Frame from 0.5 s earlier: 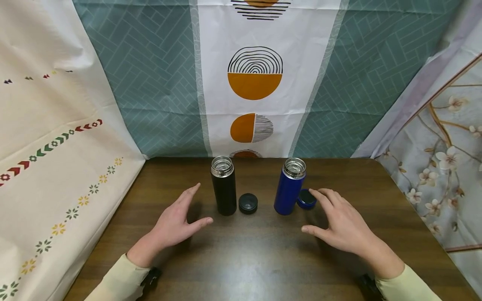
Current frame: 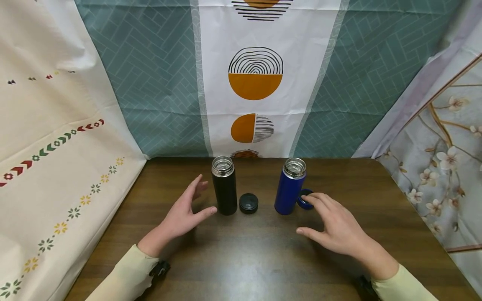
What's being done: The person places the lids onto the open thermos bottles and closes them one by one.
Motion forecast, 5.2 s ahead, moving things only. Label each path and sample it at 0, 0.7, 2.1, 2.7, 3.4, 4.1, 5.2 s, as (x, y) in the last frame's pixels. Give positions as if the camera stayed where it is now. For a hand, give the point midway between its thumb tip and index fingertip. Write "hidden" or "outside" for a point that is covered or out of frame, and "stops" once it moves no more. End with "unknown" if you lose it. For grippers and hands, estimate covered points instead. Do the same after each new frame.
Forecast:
left hand: (206, 191) (209, 186) (220, 180) (220, 178) (222, 179) (225, 184) (225, 186)
right hand: (298, 214) (281, 216) (250, 211) (245, 207) (241, 202) stops

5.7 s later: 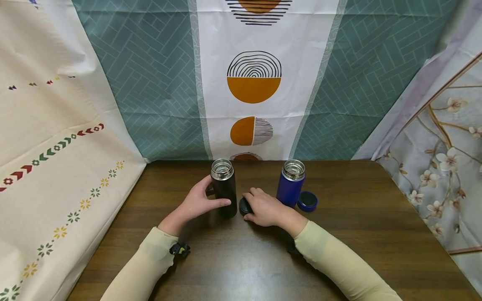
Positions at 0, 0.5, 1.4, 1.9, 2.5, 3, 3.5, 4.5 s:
black thermos bottle: (224, 191) (224, 191) (226, 194) (229, 197) (236, 204) (244, 210) (250, 215) (255, 216)
black round thermos lid: (246, 207) (246, 208) (248, 214) (253, 217) (265, 220) (275, 219) (284, 215) (293, 192)
left hand: (225, 190) (225, 189) (227, 193) (230, 197) (238, 204) (246, 211) (251, 214) (258, 216)
right hand: (242, 207) (242, 209) (243, 215) (246, 218) (257, 222) (268, 221) (276, 218) (284, 196)

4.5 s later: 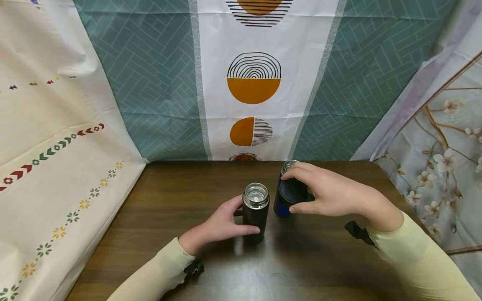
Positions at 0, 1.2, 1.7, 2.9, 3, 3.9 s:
black round thermos lid: (293, 191) (272, 183) (266, 184) (259, 187) (258, 187) (256, 190)
right hand: (283, 196) (264, 189) (258, 191) (249, 193) (249, 193) (248, 197)

